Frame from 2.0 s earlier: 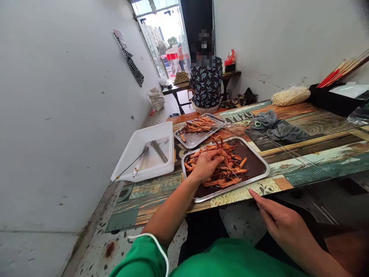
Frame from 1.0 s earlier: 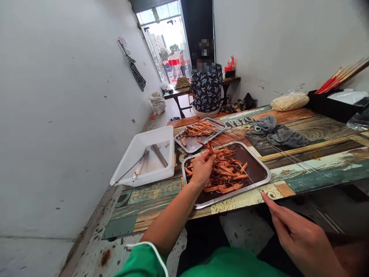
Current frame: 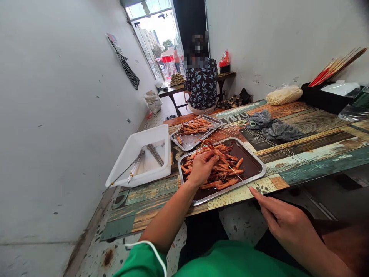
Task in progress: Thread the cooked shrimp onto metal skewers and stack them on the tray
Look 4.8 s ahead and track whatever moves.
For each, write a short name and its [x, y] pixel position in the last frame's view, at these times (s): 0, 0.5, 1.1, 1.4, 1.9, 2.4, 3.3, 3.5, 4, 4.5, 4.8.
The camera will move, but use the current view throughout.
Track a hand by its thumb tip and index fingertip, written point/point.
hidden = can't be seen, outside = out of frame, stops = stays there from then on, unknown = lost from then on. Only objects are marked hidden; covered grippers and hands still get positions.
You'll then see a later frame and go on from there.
thin metal skewer: [239, 177] [239, 180] [239, 176] [239, 179] [240, 178] [242, 181] [240, 181] [242, 183] stops
right hand: [262, 204]/[248, 188] [262, 205]/[248, 190] [259, 204]/[247, 188] [260, 205]/[247, 190] [261, 205]/[247, 190] [265, 208]/[250, 191] [262, 208]/[248, 192] [265, 211]/[251, 194] [269, 213]/[254, 195] stops

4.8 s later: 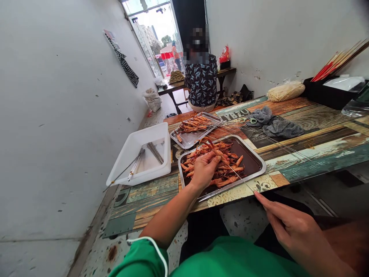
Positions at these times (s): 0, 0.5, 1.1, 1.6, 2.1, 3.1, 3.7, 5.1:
right hand: [268, 211]/[253, 192] [267, 210]/[250, 192] [266, 210]/[248, 193] [266, 210]/[251, 192] [263, 203]/[251, 191] [262, 203]/[253, 192] [263, 204]/[251, 193] [261, 197]/[249, 193]

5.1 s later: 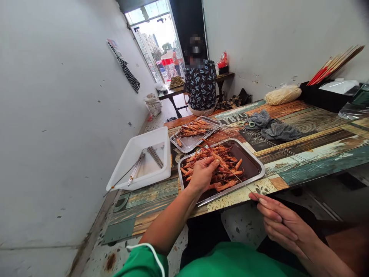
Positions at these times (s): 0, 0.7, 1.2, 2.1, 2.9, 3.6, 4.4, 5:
right hand: [260, 201]/[248, 197] [259, 208]/[248, 192] [253, 204]/[244, 198] [256, 206]/[245, 195] [255, 203]/[246, 194] [257, 202]/[248, 195] [253, 195]/[245, 195] [251, 196]/[243, 192]

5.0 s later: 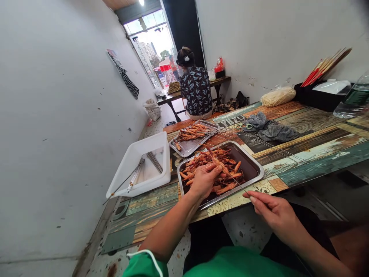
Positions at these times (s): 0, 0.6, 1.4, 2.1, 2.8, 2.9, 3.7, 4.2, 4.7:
thin metal skewer: [243, 189] [243, 188] [241, 188] [237, 190] [231, 190] [234, 188] [235, 188] [237, 189] [232, 188]
left hand: [224, 167]/[224, 169] [225, 168]/[225, 170] [221, 163]/[221, 165] [217, 162]/[219, 163] [215, 160]/[216, 162] [214, 159]/[215, 162] [214, 159]/[214, 161] [218, 162]/[218, 163] [214, 160]/[215, 161]
right hand: [251, 198]/[243, 195] [249, 194]/[239, 194] [253, 203]/[243, 192] [240, 194]/[232, 193] [233, 191]/[226, 194] [234, 191]/[229, 189] [237, 192]/[231, 186] [240, 198]/[234, 189] [235, 188]/[226, 192]

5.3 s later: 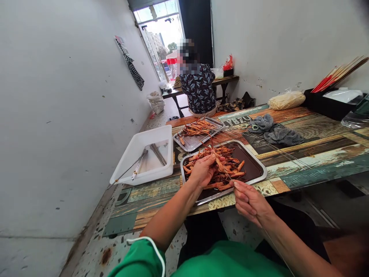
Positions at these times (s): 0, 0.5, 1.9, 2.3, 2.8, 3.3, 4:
right hand: [235, 183]/[226, 187] [233, 187]/[228, 179] [238, 186]/[231, 177] [240, 188]/[232, 180] [242, 189]/[231, 184] [242, 192]/[235, 185] [243, 189]/[234, 189]

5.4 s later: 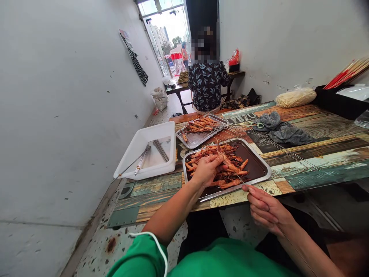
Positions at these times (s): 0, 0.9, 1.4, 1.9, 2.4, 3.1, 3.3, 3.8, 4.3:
thin metal skewer: [244, 184] [243, 184] [243, 183] [246, 180] [248, 180] [251, 180] [263, 167] [262, 167] [266, 168]
orange cooked shrimp: [228, 163] [229, 164] [231, 166] [229, 163] [234, 156] [236, 156] [246, 153] [246, 156] [248, 157]
left hand: [226, 157]/[226, 161] [229, 159]/[229, 164] [231, 160]/[231, 167] [226, 155]/[225, 161] [226, 155]/[228, 155] [220, 154]/[223, 152] [216, 154]/[221, 149] [219, 159]/[225, 153] [219, 160]/[225, 154]
right hand: [248, 190]/[240, 190] [244, 189]/[236, 185] [243, 186]/[237, 184] [243, 189]/[240, 179] [252, 188]/[246, 188] [257, 188]/[250, 184] [272, 179]/[264, 171] [271, 173]/[263, 171] [276, 174]/[266, 169]

